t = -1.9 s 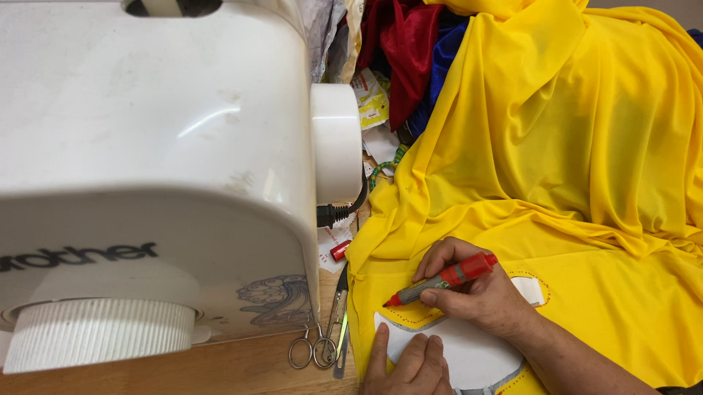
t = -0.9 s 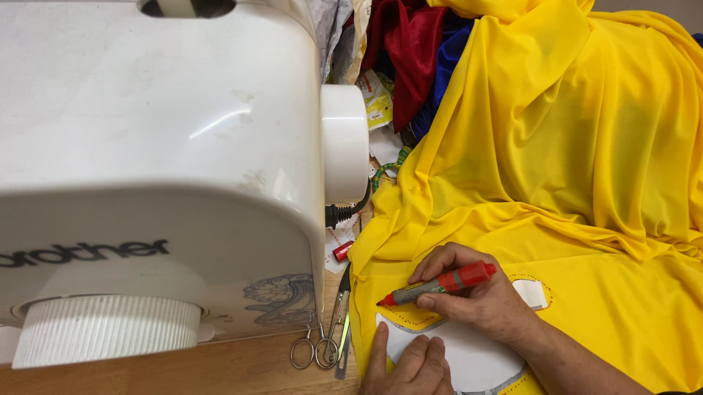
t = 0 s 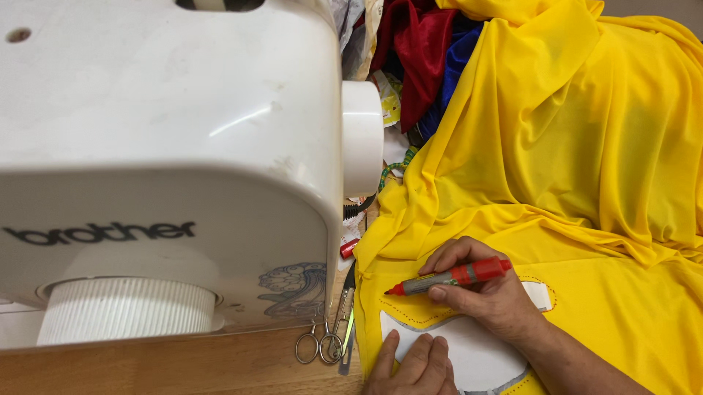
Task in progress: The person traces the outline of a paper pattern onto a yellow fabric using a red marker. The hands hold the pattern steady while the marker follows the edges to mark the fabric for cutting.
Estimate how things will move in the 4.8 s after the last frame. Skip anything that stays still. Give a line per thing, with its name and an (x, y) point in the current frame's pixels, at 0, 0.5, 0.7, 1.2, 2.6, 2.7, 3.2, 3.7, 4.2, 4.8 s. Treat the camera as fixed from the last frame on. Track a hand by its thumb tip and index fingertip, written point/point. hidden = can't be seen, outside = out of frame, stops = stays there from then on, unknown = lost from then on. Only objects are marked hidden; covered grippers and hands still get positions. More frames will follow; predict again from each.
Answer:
red marker with grey barrel: (449, 278) (438, 305) (436, 307) (441, 294) (425, 316) (427, 316) (429, 321) (429, 327) (454, 283) (434, 329)
left hand: (451, 365)/(448, 352) (446, 371)/(443, 363) (445, 376)/(444, 364) (448, 384)/(445, 378) (442, 385)/(442, 384) (446, 387)/(442, 383) (448, 390)/(444, 375) (446, 385)/(443, 364) (450, 387)/(446, 374) (447, 388)/(444, 367)
right hand: (432, 293)/(440, 272) (419, 326)/(426, 304) (420, 326)/(426, 306) (423, 307)/(434, 291) (411, 334)/(414, 313) (413, 334)/(416, 313) (416, 337)/(418, 318) (414, 345)/(417, 325) (442, 293)/(450, 276) (417, 343)/(425, 325)

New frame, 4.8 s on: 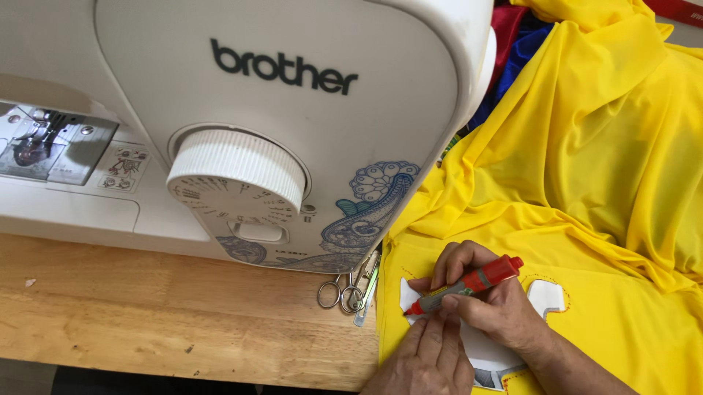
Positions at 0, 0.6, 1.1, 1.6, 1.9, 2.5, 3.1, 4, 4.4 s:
red marker with grey barrel: (462, 287) (460, 286) (457, 285) (455, 283) (454, 281) (450, 276) (448, 274) (468, 263) (462, 263)
left hand: (457, 352)/(457, 334) (459, 354)/(456, 335) (455, 349)/(456, 335) (456, 352)/(455, 336) (458, 355)/(456, 340) (459, 352)/(457, 341) (458, 356)/(456, 343) stops
right hand: (444, 297)/(453, 284) (441, 297)/(451, 284) (438, 295)/(447, 281) (436, 293)/(445, 279) (434, 291)/(443, 277) (432, 286)/(441, 271) (430, 283)/(438, 269) (448, 265)/(461, 255) (442, 268)/(454, 256)

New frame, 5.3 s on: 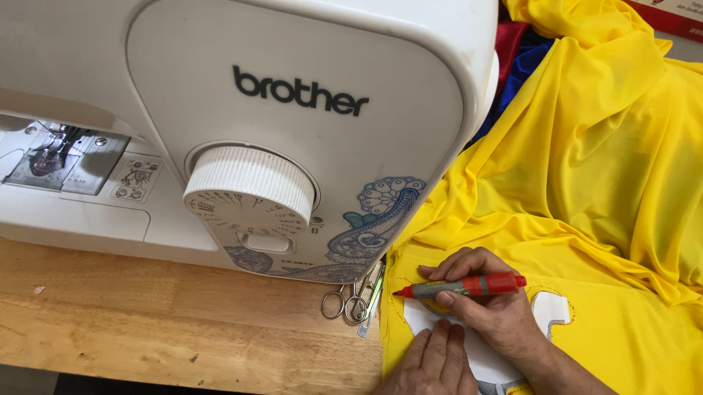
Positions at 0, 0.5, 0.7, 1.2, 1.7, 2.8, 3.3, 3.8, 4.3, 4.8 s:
red marker with grey barrel: (459, 287) (456, 282) (456, 281) (466, 276) (461, 278) (462, 287) (455, 279) (455, 279) (455, 279) (585, 349)
left hand: (464, 366)/(460, 353) (464, 367)/(459, 357) (466, 365)/(460, 357) (466, 364)/(460, 362) (466, 364)/(461, 355) (455, 365)/(464, 345) (460, 358)/(463, 349) (460, 361)/(462, 352) (459, 360)/(462, 349) (443, 381)/(455, 360)
right hand: (441, 295)/(451, 282) (437, 290)/(447, 277) (437, 287)/(448, 274) (447, 279)/(458, 271) (440, 284)/(450, 272) (442, 294)/(452, 280) (435, 284)/(446, 273) (433, 284)/(446, 272) (435, 283)/(446, 272) (573, 341)/(585, 338)

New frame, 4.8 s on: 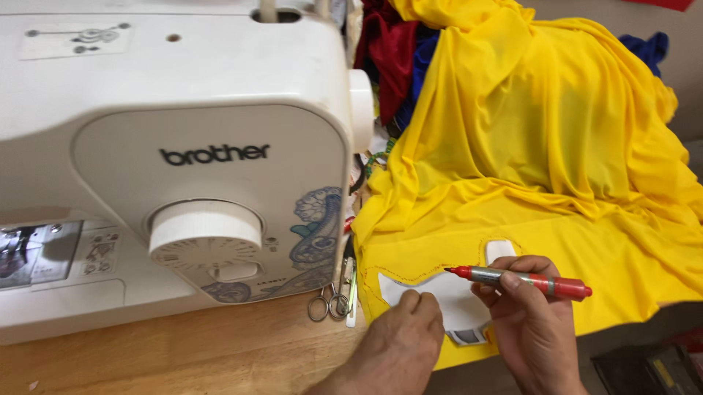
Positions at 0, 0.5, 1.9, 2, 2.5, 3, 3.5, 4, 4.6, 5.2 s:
red marker with grey barrel: (516, 281) (511, 335) (535, 330) (530, 326) (535, 322) (550, 322) (548, 320) (537, 327) (532, 329) (507, 340)
left hand: (424, 346)/(432, 325) (397, 294)/(438, 289) (408, 323)/(417, 327) (414, 326)/(417, 326) (425, 320)/(422, 314) (423, 320)/(423, 312) (426, 322)/(438, 305) (415, 327)/(429, 323) (413, 314)/(432, 322) (413, 315)/(425, 321)
right hand: (506, 277)/(515, 272) (493, 329)/(507, 324) (508, 333)/(514, 311) (500, 327)/(510, 307) (498, 321)/(519, 306) (495, 326)/(534, 307) (492, 323)/(538, 302) (479, 334)/(508, 299) (482, 346)/(506, 307) (463, 352)/(480, 318)

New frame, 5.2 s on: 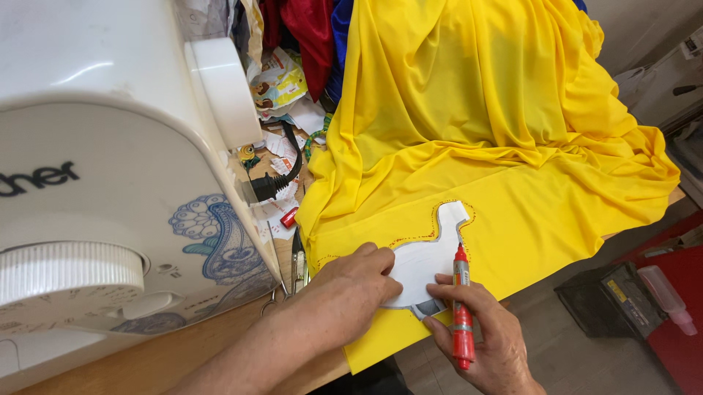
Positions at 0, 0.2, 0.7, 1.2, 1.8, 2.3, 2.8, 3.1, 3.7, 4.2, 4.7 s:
red marker with grey barrel: (462, 306) (462, 305) (461, 303) (458, 303) (456, 306) (456, 307) (487, 346) (436, 365) (425, 362) (430, 362) (441, 365)
left hand: (371, 298)/(384, 301) (372, 312)/(385, 305) (375, 311)/(387, 291) (404, 331)/(407, 315) (421, 356)/(410, 308) (385, 290)/(394, 294) (372, 289)/(395, 290) (374, 292)/(395, 292) (380, 299)/(395, 288) stops
right hand: (423, 326)/(434, 290) (420, 327)/(434, 288) (418, 321)/(433, 286) (416, 320)/(431, 286) (416, 320)/(431, 291) (418, 327)/(431, 292) (461, 347)/(469, 316) (405, 356)/(422, 346) (396, 350)/(412, 343) (403, 352)/(418, 345) (412, 353)/(427, 346)

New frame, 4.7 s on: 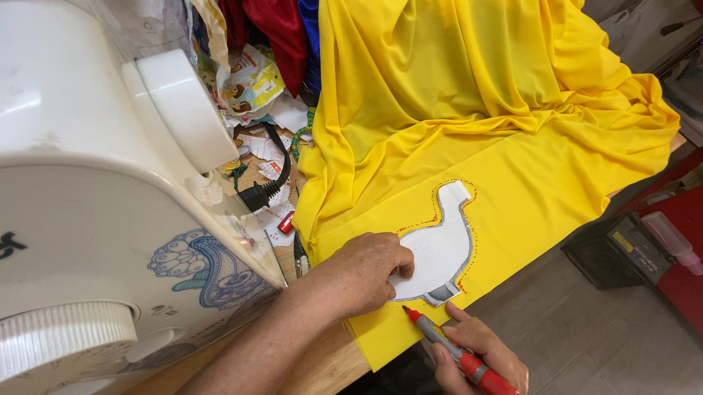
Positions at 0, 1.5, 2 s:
red marker with grey barrel: (459, 354) (439, 359) (427, 354)
right hand: (428, 345)/(443, 336) (411, 348)/(426, 341) (399, 343)/(411, 335)

